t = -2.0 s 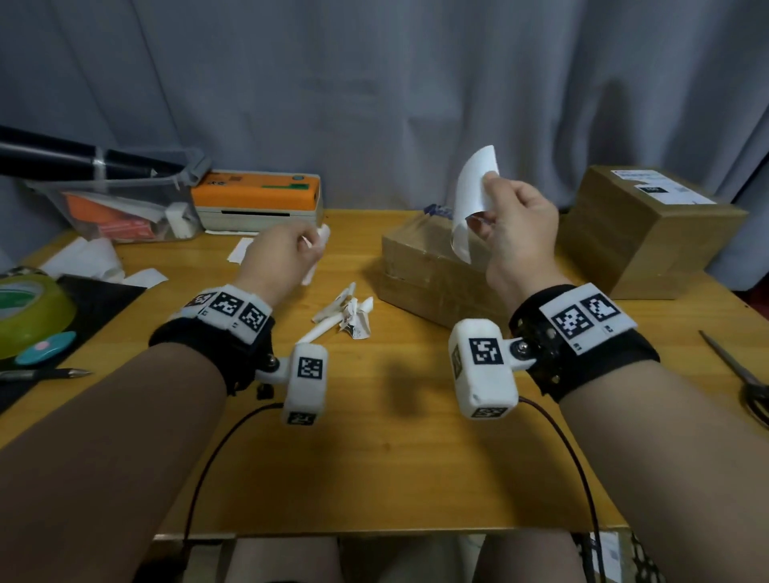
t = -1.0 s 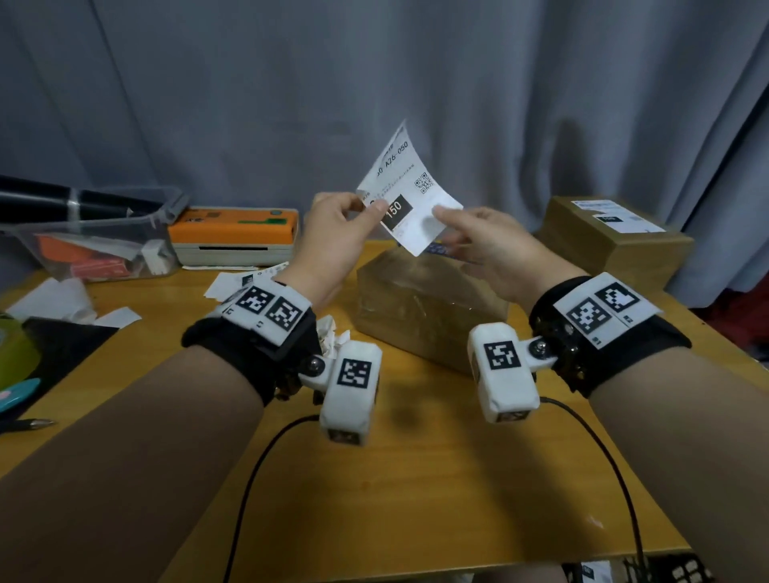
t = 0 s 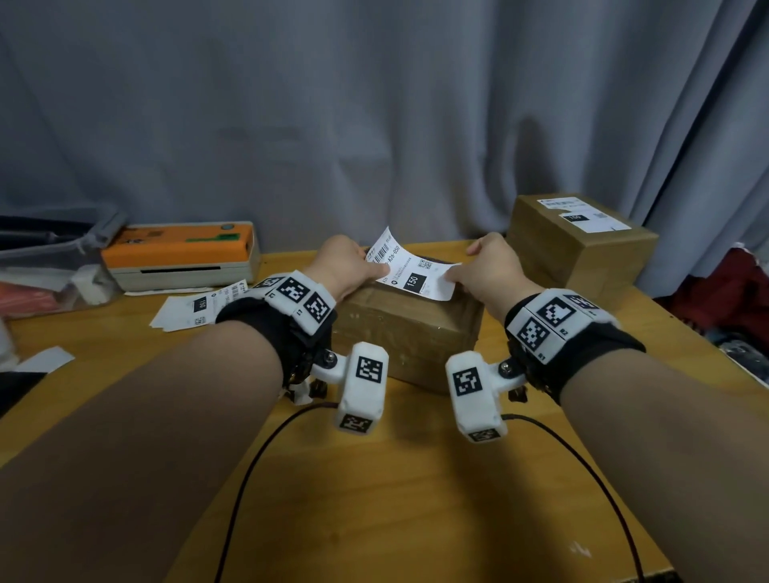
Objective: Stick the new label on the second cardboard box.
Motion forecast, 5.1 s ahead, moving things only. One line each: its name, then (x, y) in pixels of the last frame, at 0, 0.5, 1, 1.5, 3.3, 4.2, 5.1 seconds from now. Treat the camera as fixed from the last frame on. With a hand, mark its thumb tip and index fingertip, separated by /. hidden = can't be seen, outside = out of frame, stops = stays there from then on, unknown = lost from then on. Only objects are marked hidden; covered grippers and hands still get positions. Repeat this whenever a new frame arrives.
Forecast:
new white shipping label: (410, 269) (414, 278) (403, 277) (407, 275) (398, 276) (406, 280) (399, 282)
left hand: (391, 269)/(373, 274) (397, 278)/(373, 281) (395, 279)/(378, 282) (379, 280)/(375, 289) (432, 291)/(420, 270) (406, 281)/(404, 263) (366, 269)/(369, 254)
right hand: (446, 270)/(466, 250) (452, 278)/(470, 256) (389, 335)/(436, 274) (431, 339)/(448, 264) (450, 294)/(447, 276) (430, 284)/(427, 267) (433, 271)/(437, 255)

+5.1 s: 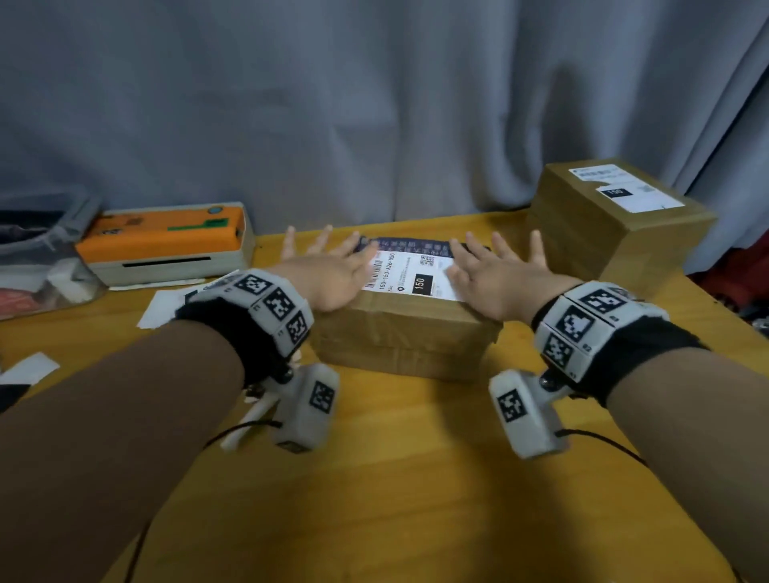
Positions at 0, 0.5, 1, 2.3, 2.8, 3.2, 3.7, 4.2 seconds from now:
new white shipping label: (410, 274) (411, 271) (476, 358) outside outside outside outside outside
cardboard box with blue tape: (406, 308) (406, 308) (481, 416) outside outside outside outside outside
left hand: (372, 262)/(374, 242) (348, 266)/(341, 240) (410, 321)/(401, 302) outside outside outside outside (662, 578)/(651, 574)
right hand: (449, 264)/(453, 241) (466, 274)/(469, 249) (521, 354)/(567, 365) outside outside outside outside outside

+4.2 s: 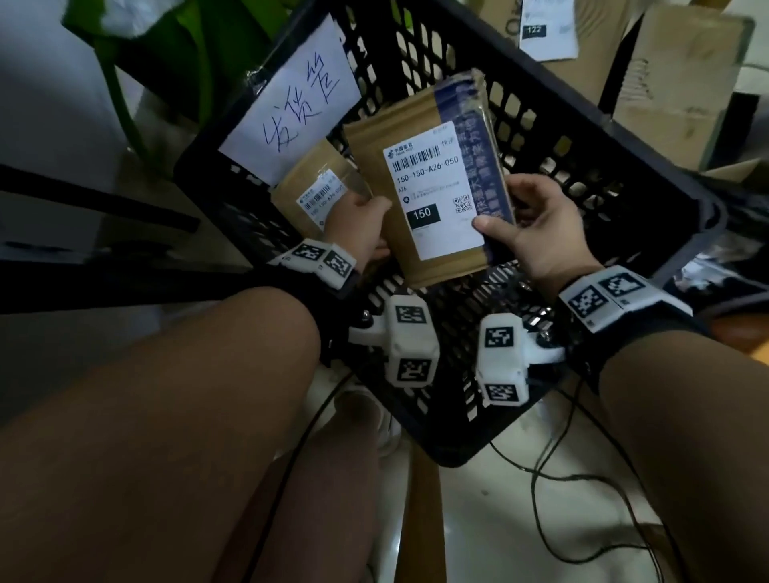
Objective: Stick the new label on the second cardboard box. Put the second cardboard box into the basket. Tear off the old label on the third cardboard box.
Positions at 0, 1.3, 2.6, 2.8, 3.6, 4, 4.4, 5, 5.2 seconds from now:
new white shipping label: (434, 191) (394, 137) stops
cardboard box with blue tape: (433, 180) (396, 139) (386, 148) stops
left hand: (387, 198)/(383, 204) (322, 181)/(315, 173) unknown
right hand: (479, 222)/(503, 188) (392, 195)/(383, 179) unknown

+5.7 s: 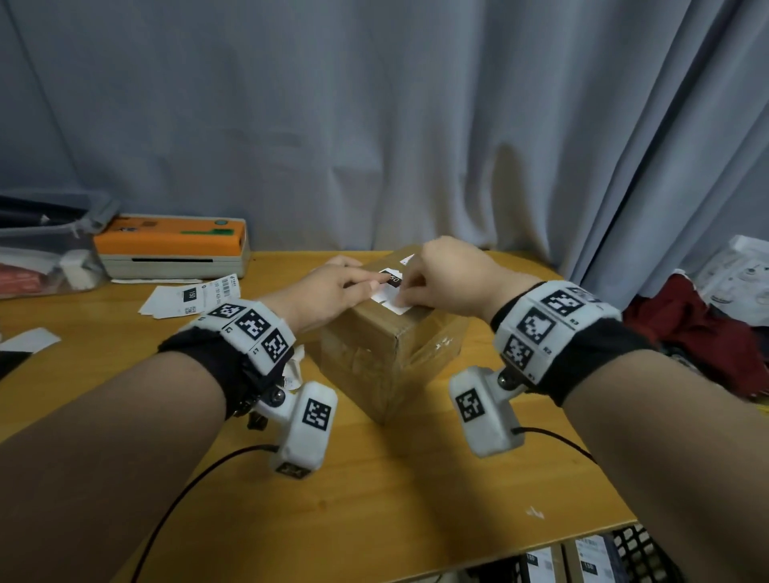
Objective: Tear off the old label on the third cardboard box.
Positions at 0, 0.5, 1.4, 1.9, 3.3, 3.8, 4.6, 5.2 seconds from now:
old torn shipping label: (394, 286) (379, 286) (367, 288) (372, 291) (360, 288) (360, 288) (366, 289) (371, 289)
left hand: (378, 284)/(389, 275) (389, 340)/(365, 267) (379, 342)/(363, 269) (375, 339)/(364, 266) stops
right hand: (395, 299)/(404, 297) (378, 313)/(389, 301) (369, 310)/(398, 291) (394, 287)/(408, 279) (365, 314)/(373, 311) (366, 303)/(378, 309) (370, 309)/(382, 310) (376, 280)/(385, 293)

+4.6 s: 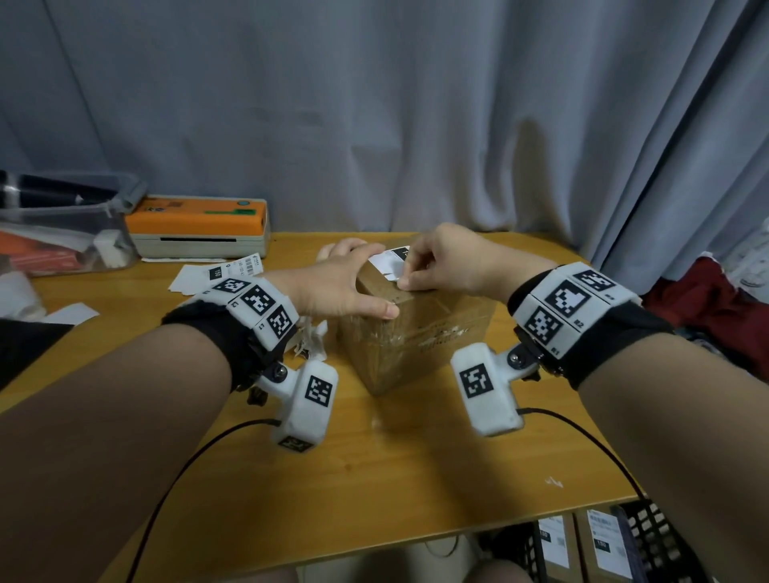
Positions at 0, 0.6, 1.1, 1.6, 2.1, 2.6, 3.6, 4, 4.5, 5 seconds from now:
old torn shipping label: (390, 262) (395, 263) (405, 260) (406, 269) (412, 267) (414, 263) (417, 264) (407, 270) (408, 267) (410, 264)
left hand: (398, 311)/(384, 243) (396, 312)/(384, 244) (398, 312)/(385, 245) (407, 306)/(401, 252) stops
right hand: (394, 283)/(406, 283) (399, 255)/(408, 268) (413, 235)/(421, 247) (403, 272)/(402, 266) (418, 276)/(419, 273) (421, 275)/(424, 275) (423, 270)/(419, 267) (415, 268)/(410, 272) (422, 273)/(427, 270) (412, 271)/(413, 270)

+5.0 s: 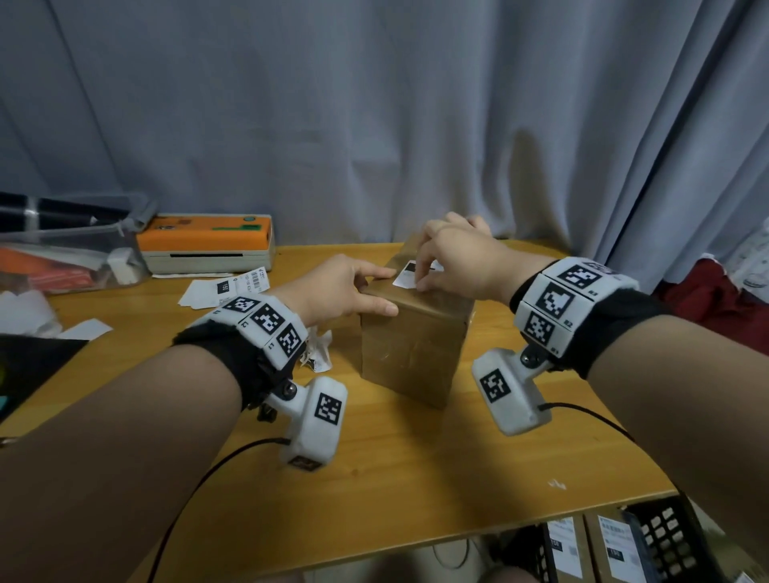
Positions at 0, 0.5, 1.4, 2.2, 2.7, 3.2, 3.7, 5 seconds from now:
tall brown cardboard box: (417, 325) (418, 322) (421, 321) (432, 325) (438, 335) (422, 338) (419, 342) (420, 351)
old torn shipping label: (410, 274) (414, 269) (443, 259) (444, 257) (449, 278) (454, 284) (453, 282) (458, 297)
left hand: (400, 308)/(399, 266) (396, 305)/(399, 265) (398, 307)/(398, 264) (482, 308)/(398, 269) (392, 323)/(393, 267) (426, 295)/(420, 270) (427, 295)/(440, 250) (450, 304)/(457, 296)
right hand: (412, 281)/(413, 280) (419, 264)/(421, 270) (459, 248)/(458, 254) (447, 281)/(483, 283) (445, 272)/(465, 276) (439, 256)/(451, 262) (446, 270)/(447, 278) (459, 341)/(445, 284)

